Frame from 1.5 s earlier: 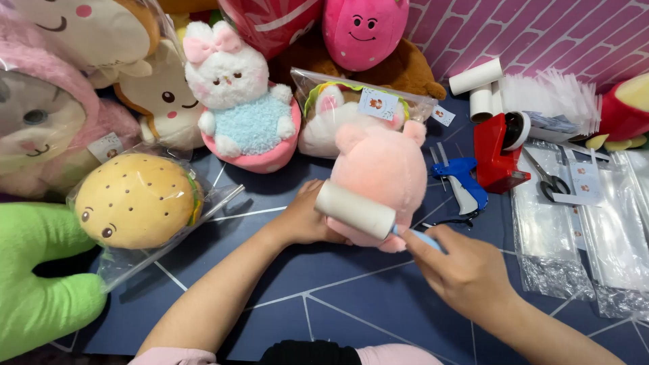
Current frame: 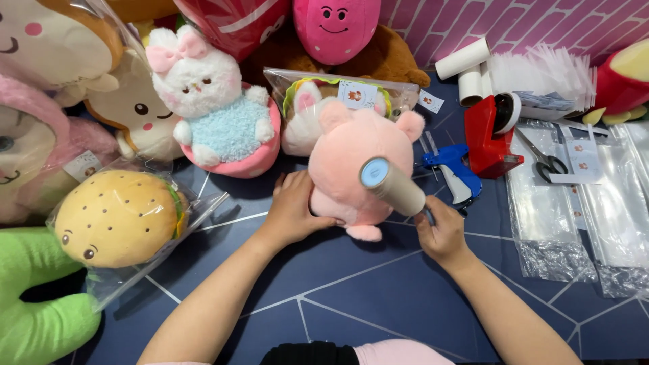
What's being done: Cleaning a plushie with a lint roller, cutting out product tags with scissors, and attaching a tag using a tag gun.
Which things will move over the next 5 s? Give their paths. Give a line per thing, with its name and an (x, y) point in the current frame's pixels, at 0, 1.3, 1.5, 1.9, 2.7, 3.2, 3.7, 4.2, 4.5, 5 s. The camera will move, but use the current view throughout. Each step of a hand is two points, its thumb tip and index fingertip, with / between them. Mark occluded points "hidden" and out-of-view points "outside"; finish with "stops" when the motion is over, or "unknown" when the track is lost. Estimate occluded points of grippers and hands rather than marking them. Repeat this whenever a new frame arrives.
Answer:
lint roller with blue handle: (402, 195) (441, 169) (411, 185) (446, 172) (414, 160) (422, 136) (443, 182) (432, 188) (419, 166) (403, 188)
left hand: (336, 224)/(321, 168) (340, 222)/(324, 170) (339, 222)/(323, 171) (340, 219)/(322, 173) (339, 217)/(321, 175) (337, 220)/(321, 177) (331, 215)/(294, 147) (355, 231)/(302, 145) (355, 220)/(300, 145) (351, 213)/(301, 147)
right hand: (420, 214)/(416, 205) (449, 189)/(431, 204) (425, 200)/(421, 207) (448, 189)/(433, 195) (428, 182)/(436, 172) (440, 162)/(445, 157) (440, 205)/(420, 211) (436, 208)/(424, 216) (423, 191)/(419, 198) (411, 209)/(411, 213)

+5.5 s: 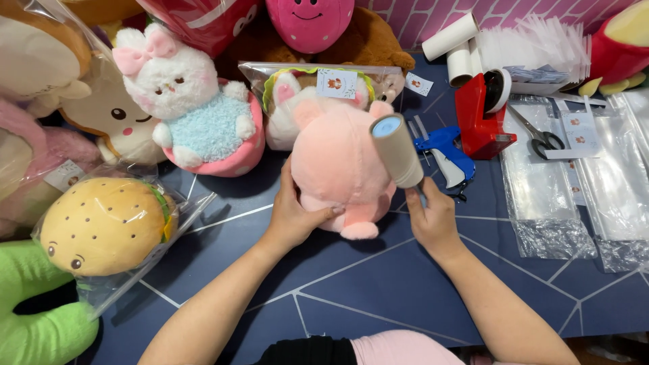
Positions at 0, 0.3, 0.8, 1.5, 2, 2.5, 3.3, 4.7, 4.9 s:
pink pig plushie: (342, 165) (353, 174) (359, 182) (360, 189) (363, 189) (360, 177) (373, 162) (364, 155) (365, 157)
lint roller with blue handle: (403, 163) (444, 146) (451, 159) (400, 184) (394, 150) (396, 136) (375, 208) (404, 203) (433, 177)
left hand: (343, 210)/(295, 145) (344, 225)/(304, 146) (346, 234)/(314, 149) (345, 238)/(325, 163) (339, 236)/(324, 158) (337, 227)/(324, 164) (324, 213)/(331, 178) (339, 212)/(327, 175) (338, 212)/(327, 176)
right hand: (408, 186)/(409, 193) (453, 175)/(446, 184) (462, 181)/(455, 196) (451, 208)/(442, 187) (445, 177)/(438, 151) (436, 173)/(429, 150) (418, 228)/(404, 214) (423, 213)/(436, 208) (448, 198)/(449, 203)

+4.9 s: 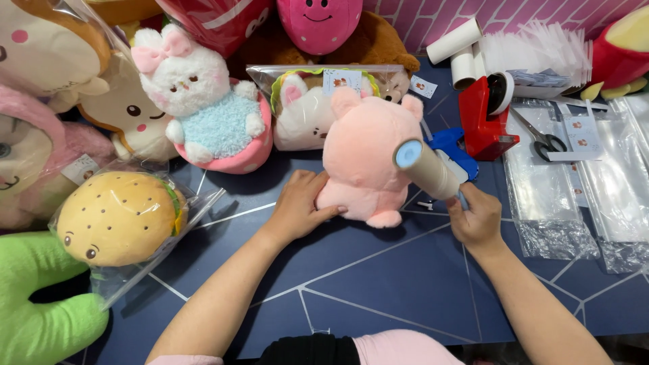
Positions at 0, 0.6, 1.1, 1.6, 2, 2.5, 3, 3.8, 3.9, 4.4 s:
pink pig plushie: (370, 156) (372, 159) (370, 161) (366, 164) (367, 166) (378, 184) (365, 183) (324, 196) (322, 196) (329, 199)
lint roller with blue handle: (436, 177) (444, 191) (447, 128) (429, 143) (430, 142) (431, 137) (432, 161) (414, 172) (386, 185) (369, 194)
left hand: (343, 210)/(333, 174) (342, 210)/(335, 181) (343, 213)/(332, 186) (342, 216)/(321, 157) (339, 216)/(327, 162) (346, 223)/(319, 176) (359, 252)/(297, 168) (300, 207)/(285, 154) (296, 204)/(284, 155) (272, 209)/(271, 177)
right hand: (451, 197)/(452, 203) (451, 185)/(453, 198) (463, 153)/(457, 170) (445, 170)/(435, 180) (445, 168)/(440, 177) (450, 184)/(416, 187) (414, 209)/(415, 203) (441, 204)/(421, 196) (419, 210)/(409, 200) (409, 216)/(399, 200)

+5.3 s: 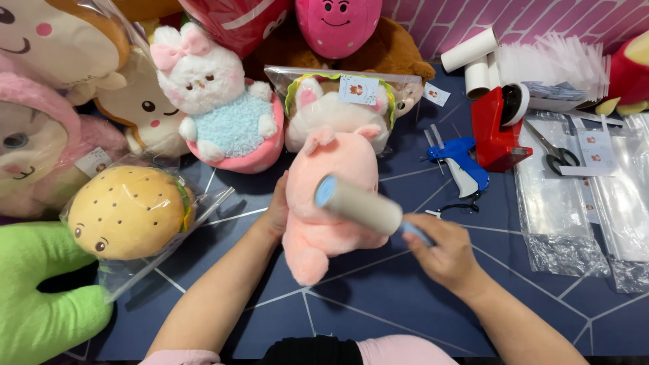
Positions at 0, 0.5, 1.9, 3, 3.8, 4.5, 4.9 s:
pink pig plushie: (332, 201) (322, 204) (335, 187) (360, 182) (361, 182) (369, 192) (384, 223)
lint roller with blue handle: (375, 212) (369, 213) (374, 205) (421, 182) (408, 223) (438, 204) (555, 177)
left hand: (272, 203)/(284, 183) (294, 173)/(314, 160) (298, 196)/(307, 159) (324, 198)/(322, 154) (324, 196)/(323, 155) (327, 199)/(328, 169) (355, 264)/(349, 197)
right hand: (404, 235)/(401, 219) (394, 235)/(390, 219) (399, 224)/(398, 212) (445, 204)/(444, 195) (435, 237)/(433, 232) (401, 258)/(428, 255) (459, 222)/(480, 231)

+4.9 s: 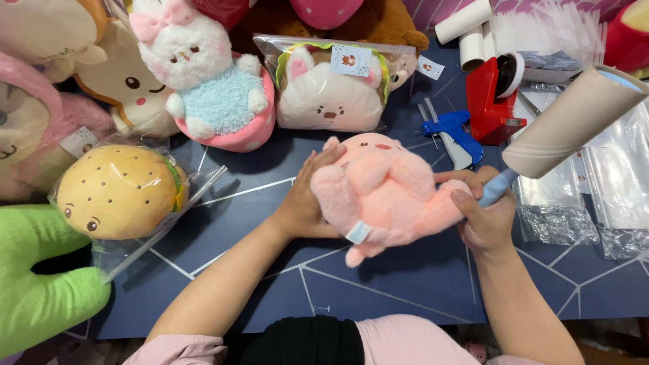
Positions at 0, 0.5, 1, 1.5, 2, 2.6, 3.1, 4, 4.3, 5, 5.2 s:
pink pig plushie: (382, 193) (361, 182) (345, 165) (344, 159) (347, 161) (352, 164) (349, 159) (338, 147) (327, 139) stops
lint roller with blue handle: (553, 139) (498, 109) (414, 217) (403, 197) (397, 182) (420, 146) (361, 175) (405, 194) (404, 146) (373, 179) (350, 214)
left hand: (353, 233)/(347, 167) (352, 213)/(333, 157) (350, 202)/(325, 150) (348, 195)/(320, 148) (347, 186)/(317, 144) (350, 185)/(320, 141) (350, 182)/(319, 142) (348, 176)/(314, 149) (345, 174)/(307, 133) stops
right hand: (457, 189)/(477, 197) (441, 160)/(451, 173) (438, 251)/(440, 239) (429, 233)/(430, 216) (431, 219)/(426, 199) (449, 196)/(450, 175) (393, 216)/(390, 196) (420, 232)/(428, 219) (419, 185)/(422, 170) (402, 215)/(399, 198) (391, 235)/(380, 220)

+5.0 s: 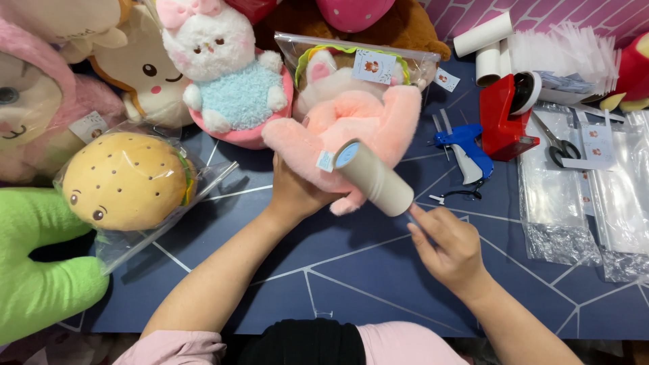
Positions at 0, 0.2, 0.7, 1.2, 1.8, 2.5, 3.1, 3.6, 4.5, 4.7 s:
pink pig plushie: (347, 143) (346, 142) (349, 146) (353, 150) (352, 148) (351, 152) (355, 160) stops
lint roller with blue handle: (384, 188) (360, 222) (377, 175) (317, 210) (390, 193) (443, 133) (450, 120) (432, 182) (402, 205) (426, 152)
left hand: (356, 181)/(324, 136) (357, 182)/(325, 137) (353, 186)/(321, 141) (355, 187)/(322, 142) (354, 191)/(323, 144) (357, 186)/(325, 140) (355, 194)/(327, 147) stops
right hand: (412, 226)/(410, 209) (401, 246)/(391, 230) (409, 214)/(404, 194) (363, 236)/(349, 219) (422, 227)/(421, 210) (465, 172)/(466, 155) (477, 150)/(486, 135) (459, 193)/(466, 176) (433, 214)/(443, 201) (453, 181)/(463, 174)

